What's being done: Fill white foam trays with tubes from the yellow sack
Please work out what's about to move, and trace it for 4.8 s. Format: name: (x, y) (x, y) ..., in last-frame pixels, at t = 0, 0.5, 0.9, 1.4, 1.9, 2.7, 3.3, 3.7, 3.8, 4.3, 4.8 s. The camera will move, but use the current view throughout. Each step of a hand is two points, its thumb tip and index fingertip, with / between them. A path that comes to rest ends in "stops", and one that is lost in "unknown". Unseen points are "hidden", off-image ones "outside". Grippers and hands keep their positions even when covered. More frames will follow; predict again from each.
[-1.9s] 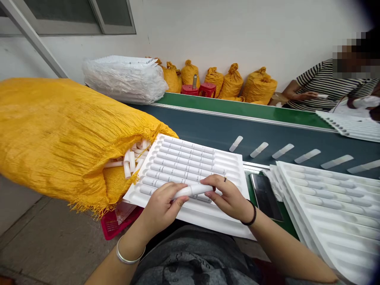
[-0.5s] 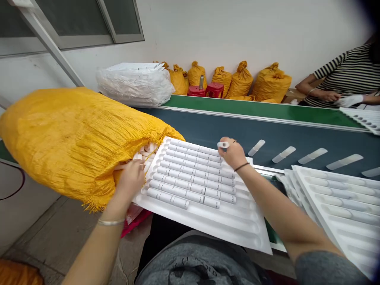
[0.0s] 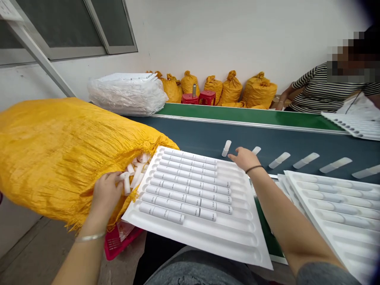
white tube: (123, 176) (180, 203) (196, 217) (199, 211) (194, 220) (259, 161) stops
white tube: hidden hidden hidden hidden hidden (136, 180) hidden hidden hidden (211, 159) (234, 158)
white printed tube cap: hidden (221, 187) (209, 213) (210, 205) (204, 214) hidden hidden hidden hidden hidden hidden
white printed tube cap: hidden hidden hidden hidden hidden (216, 159) (205, 196) (205, 207) (204, 206) hidden hidden
left hand: (123, 180)/(123, 175) (180, 206)/(183, 193) (193, 223)/(199, 204) (189, 218)/(196, 203) (192, 228)/(187, 198) (139, 184)/(136, 176) (181, 210)/(186, 195) (187, 220)/(194, 201) (190, 221)/(194, 198) (142, 178)/(140, 170) (142, 179)/(141, 172)
right hand: (229, 158)/(233, 158) (227, 190)/(221, 183) (223, 214)/(209, 207) (216, 204)/(207, 200) (205, 224)/(195, 212) (218, 158)/(218, 158) (214, 201)/(204, 193) (210, 206)/(202, 198) (209, 207)/(201, 201) (207, 162)/(206, 158) (215, 161)/(217, 163)

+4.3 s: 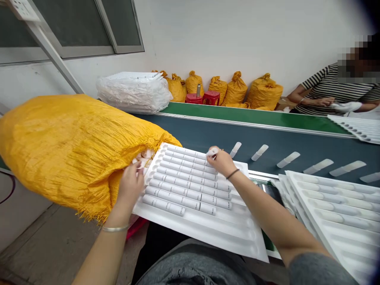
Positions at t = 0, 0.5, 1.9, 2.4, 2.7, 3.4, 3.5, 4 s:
white tube: (212, 153) (234, 151) stops
white tube: hidden (146, 164) (196, 208) (212, 143) (217, 146) stops
white tube: hidden hidden hidden hidden (139, 162) (163, 190) (164, 193) (191, 200)
white printed tube cap: hidden (213, 160) (201, 190) hidden hidden hidden hidden hidden
white printed tube cap: hidden hidden hidden hidden hidden (205, 157) (208, 156) (204, 197)
left hand: (146, 171)/(144, 164) (146, 172)/(145, 166) (190, 209)/(185, 177) (132, 166)/(136, 161) (139, 162)/(141, 158) (161, 178)/(166, 180) (167, 181)/(167, 186) (191, 204)/(192, 191)
right hand: (209, 159)/(208, 156) (216, 159)/(219, 161) (203, 190)/(202, 184) (210, 149)/(213, 149) (207, 153)/(210, 153) (207, 158)/(208, 156) (209, 160)/(208, 157) (212, 201)/(202, 194)

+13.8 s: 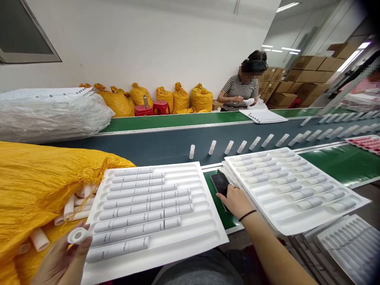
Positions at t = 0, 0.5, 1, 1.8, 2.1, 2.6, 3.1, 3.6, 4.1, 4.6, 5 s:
white tube: hidden (111, 242) (149, 241) (172, 246) (178, 241) (191, 244) (271, 182) hidden hidden hidden hidden
white tube: hidden hidden hidden hidden hidden hidden hidden (47, 251) (79, 264) hidden hidden
white printed tube cap: (185, 209) (185, 209) (185, 209) (182, 236) (184, 233) (193, 242) hidden hidden hidden hidden hidden
white printed tube cap: hidden hidden hidden hidden hidden hidden (183, 199) (186, 200) (194, 203) (185, 214) (183, 220)
right hand: (220, 192)/(227, 190) (219, 192)/(234, 180) (193, 209)/(188, 208) (195, 247)/(182, 239) (192, 241)/(183, 228) (194, 254)/(187, 239) (274, 186)/(269, 178) (191, 203)/(186, 199) (196, 210)/(192, 201) (190, 225)/(182, 217) (188, 232)/(176, 226)

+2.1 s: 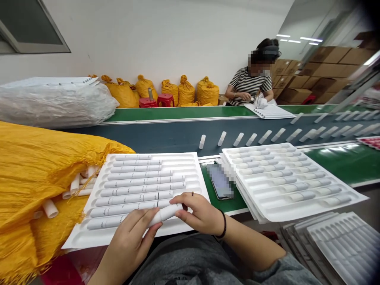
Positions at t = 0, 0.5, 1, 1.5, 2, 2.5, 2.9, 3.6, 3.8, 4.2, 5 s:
white tube: (164, 214) (177, 218) (264, 174) hidden hidden hidden hidden hidden hidden hidden hidden
white tube: hidden hidden hidden (54, 213) (60, 205) hidden hidden hidden hidden hidden (192, 145)
white tube: (49, 208) (49, 208) (49, 208) (49, 208) (49, 208) (49, 208) (49, 208) (49, 208) (49, 208) (49, 208) (61, 205)
white printed tube cap: (172, 210) (182, 220) hidden hidden hidden hidden hidden hidden hidden hidden hidden
white printed tube cap: hidden hidden (178, 186) (181, 187) (188, 189) (177, 196) (173, 200) (177, 193) (175, 200) (173, 201) hidden
left hand: (156, 224)/(161, 208) (173, 231)/(176, 211) unknown
right hand: (176, 214)/(170, 203) (180, 227)/(174, 215) (267, 177)/(263, 169) (184, 187)/(179, 184) (186, 192)/(183, 184) (176, 202)/(169, 193) (174, 206)/(162, 198) (174, 192)/(169, 190) (170, 191)/(167, 199) (168, 206)/(158, 195) (197, 153)/(201, 152)

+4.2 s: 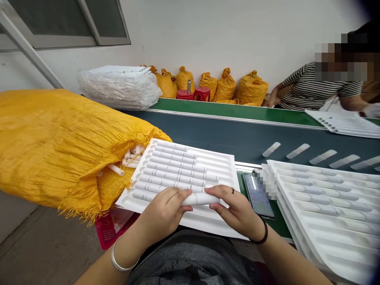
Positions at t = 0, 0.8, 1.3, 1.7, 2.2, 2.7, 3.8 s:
white tube: (116, 169) (120, 170) (162, 181) (175, 191) (185, 197) (235, 147) (252, 146)
white tube: hidden hidden hidden hidden hidden (131, 166) (171, 186)
white printed tube cap: hidden (212, 179) (211, 178) (203, 190) (201, 196) hidden hidden
left hand: (188, 205)/(193, 192) (119, 168)/(124, 168) (166, 186)/(166, 176) (174, 193)/(164, 185) (184, 205)/(182, 197) (133, 168)/(137, 165) (174, 189)/(162, 169)
right hand: (213, 204)/(205, 191) (236, 156)/(240, 156) (211, 184)/(207, 176) (208, 197)/(198, 185) (205, 201)/(196, 190) (230, 152)/(232, 150) (208, 197)/(202, 189)

